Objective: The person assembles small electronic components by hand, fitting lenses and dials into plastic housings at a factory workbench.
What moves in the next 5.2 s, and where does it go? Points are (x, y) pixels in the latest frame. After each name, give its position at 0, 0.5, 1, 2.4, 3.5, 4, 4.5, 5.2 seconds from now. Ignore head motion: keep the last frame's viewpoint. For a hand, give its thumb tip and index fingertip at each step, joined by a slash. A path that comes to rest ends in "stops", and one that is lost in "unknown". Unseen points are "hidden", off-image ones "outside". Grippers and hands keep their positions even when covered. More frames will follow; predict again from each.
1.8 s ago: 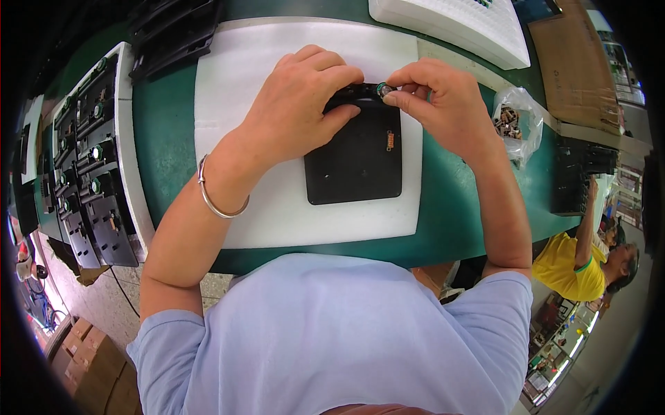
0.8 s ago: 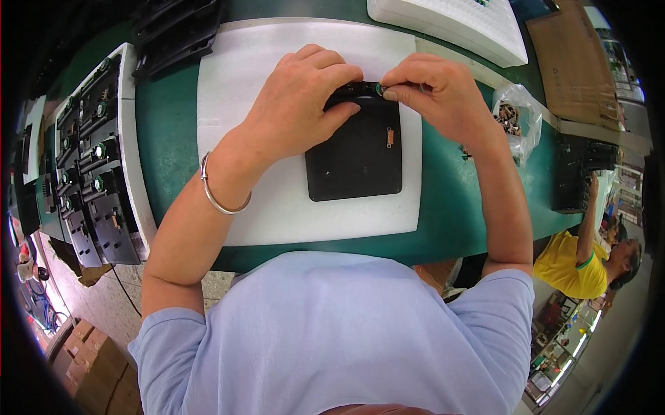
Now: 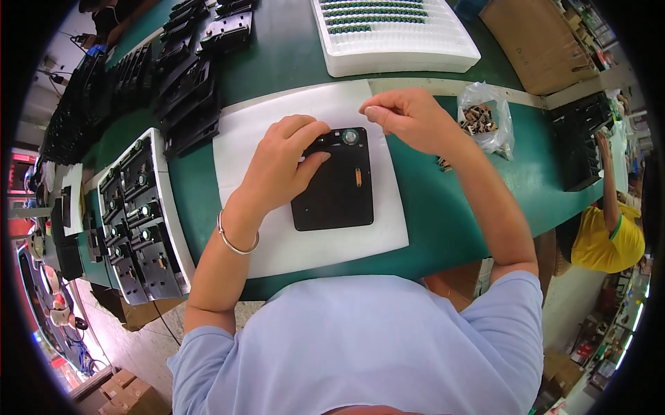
black plastic housing plate: (331, 179) (319, 187) (286, 37) (225, 29) (227, 35) (224, 29) stops
small round green lens: (350, 136) (352, 140) (339, 19) hidden hidden hidden hidden hidden
black plastic housing plate: (187, 83) (187, 83) (187, 83) (187, 83) (187, 83) (187, 83) (187, 86) (298, 111)
left hand: (322, 155)/(326, 131) (314, 156)/(325, 128) (229, 143)/(205, 117) (278, 168)/(268, 149) (281, 175)/(274, 154) (287, 171)/(279, 152) (289, 168)/(280, 152) (258, 158)/(259, 145)
right hand: (369, 110)/(364, 113) (361, 131)/(356, 142) (350, 28)/(345, 29) (244, 39)/(247, 16) (242, 49)/(224, 19) (169, 110)/(172, 79) (163, 97)/(175, 86) (360, 86)/(340, 98)

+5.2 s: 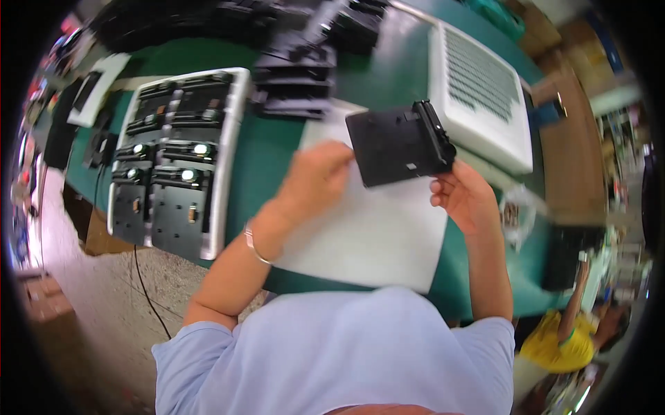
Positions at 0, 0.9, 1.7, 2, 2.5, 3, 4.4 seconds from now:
black plastic housing plate: (399, 144) (375, 227) (380, 224) (378, 223) stops
left hand: (343, 163)/(352, 153) (391, 209)/(413, 184) (386, 203)/(401, 185) (384, 203)/(398, 182) (379, 197)/(393, 178) stops
right hand: (460, 156)/(438, 154) (422, 202)/(413, 214) (466, 215)/(467, 214) (446, 187)/(448, 183) (486, 110)/(484, 111) (470, 108)/(472, 108) (433, 208)/(429, 195)

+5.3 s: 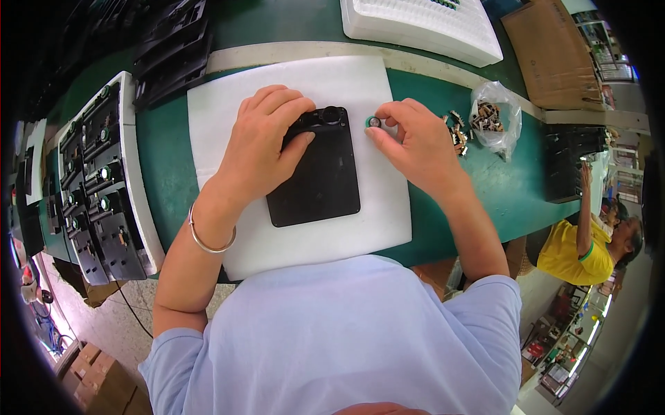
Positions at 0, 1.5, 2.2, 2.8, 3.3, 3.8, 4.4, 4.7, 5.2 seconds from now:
small round green lens: (373, 122) (330, 117) (323, 116) (326, 110) (327, 109) (333, 110) stops
small copper-colored slide switch: hidden hidden hidden hidden (465, 153) (469, 154) (472, 157) (368, 159) (347, 155)
right hand: (375, 134)/(381, 123) (342, 120)/(338, 110) (392, 119)/(388, 107) (459, 157)/(466, 142) (465, 161)/(469, 145) (467, 158)/(471, 147) (471, 163)/(472, 151) (373, 167)/(370, 150) (349, 164)/(348, 149)

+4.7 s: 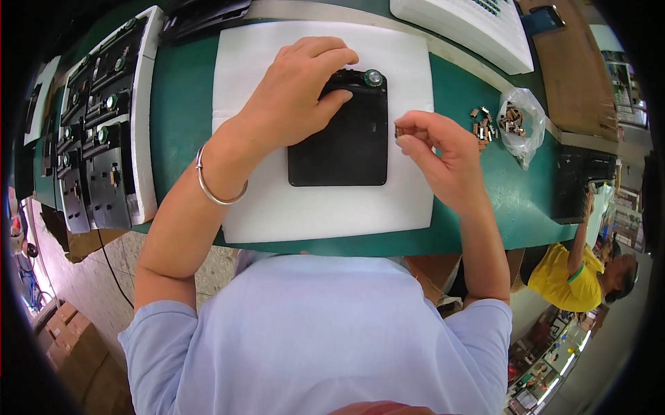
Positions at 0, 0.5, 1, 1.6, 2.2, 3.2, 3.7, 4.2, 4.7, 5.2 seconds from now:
black plastic housing plate: (339, 130) (338, 132) (338, 132) (338, 131) (328, 130) (300, 117) (313, 167) (302, 132) outside outside
small round green lens: (373, 78) (374, 78) (373, 79) (372, 78) (362, 83) (369, 60) (391, 126) (393, 113) (404, 9) outside
small copper-colored slide switch: (399, 132) (378, 125) (378, 127) (375, 127) (361, 131) (350, 123) (353, 184) (334, 163) (333, 2) (208, 5)
left hand: (340, 90)/(352, 64) (341, 91)/(350, 65) (340, 92)/(350, 65) (339, 94)/(348, 69) (330, 96)/(342, 70) (323, 73)/(342, 45) (343, 127)/(372, 102) (333, 68)/(363, 23) outside (99, 47)/(135, 13)
right hand: (403, 141)/(402, 123) (378, 134)/(380, 118) (382, 135)/(384, 121) (390, 140)/(394, 123) (409, 143)/(411, 131) (409, 97)/(385, 96) (402, 101)/(373, 117) (412, 99)/(373, 105) (419, 15)/(400, 17) outside

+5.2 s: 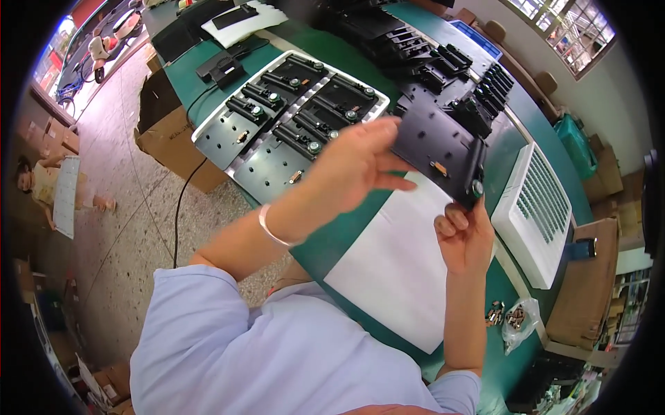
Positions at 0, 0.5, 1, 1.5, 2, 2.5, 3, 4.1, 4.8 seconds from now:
black plastic housing plate: (439, 148) (350, 36) (274, 65) (277, 67) (285, 70) (285, 74) (290, 74) (287, 72) (306, 75)
small round green lens: (477, 188) (411, 32) (304, 53) (305, 50) (314, 57) (312, 59) (312, 56) (306, 56) hidden
small copper-colored slide switch: (439, 168) (368, 47) (289, 69) (289, 68) (297, 73) (297, 74) (299, 73) (290, 71) hidden
left hand: (391, 122)/(412, 126) (285, 13)/(314, 17) (240, 65)/(247, 62) (243, 69)/(247, 66) (252, 69)/(252, 67) (248, 78)/(241, 80) (283, 85)/(256, 58) (280, 87)/(269, 63) (387, 168)/(407, 146)
right hand: (483, 194)/(472, 190) (421, 41)/(409, 45) (414, 127)/(401, 129) (447, 168)/(435, 168) (452, 177)/(441, 176) (452, 180)/(441, 180) (454, 186)/(443, 186) (459, 197)/(447, 196) (483, 293)/(481, 287)

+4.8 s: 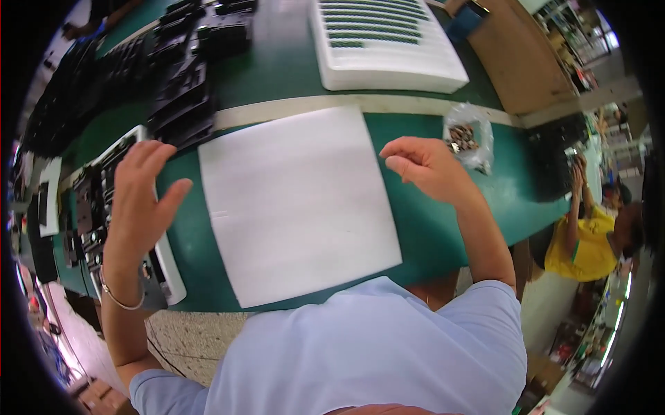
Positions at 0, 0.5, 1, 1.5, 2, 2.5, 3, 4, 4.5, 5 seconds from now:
black plastic housing plate: (183, 79) (183, 79) (183, 79) (174, 82) (327, 161) (334, 161) (337, 225) (331, 204) (340, 201) (338, 205)
left hand: (177, 185)/(167, 151) (246, 142)/(242, 108) (171, 102)/(156, 82) (176, 85)/(162, 89) (281, 218)/(292, 188) (322, 224)/(318, 195) (319, 213)/(325, 165) (312, 178)/(297, 164) (333, 172)/(322, 160) (334, 176)/(321, 163)
right hand: (394, 158)/(388, 154) (471, 196)/(470, 190) (442, 186)/(441, 177) (435, 196)/(434, 188) (422, 201)/(421, 190) (377, 221)/(360, 203) (350, 214)/(327, 191) (425, 142)/(426, 135) (400, 132)/(401, 122) (411, 138)/(411, 129)

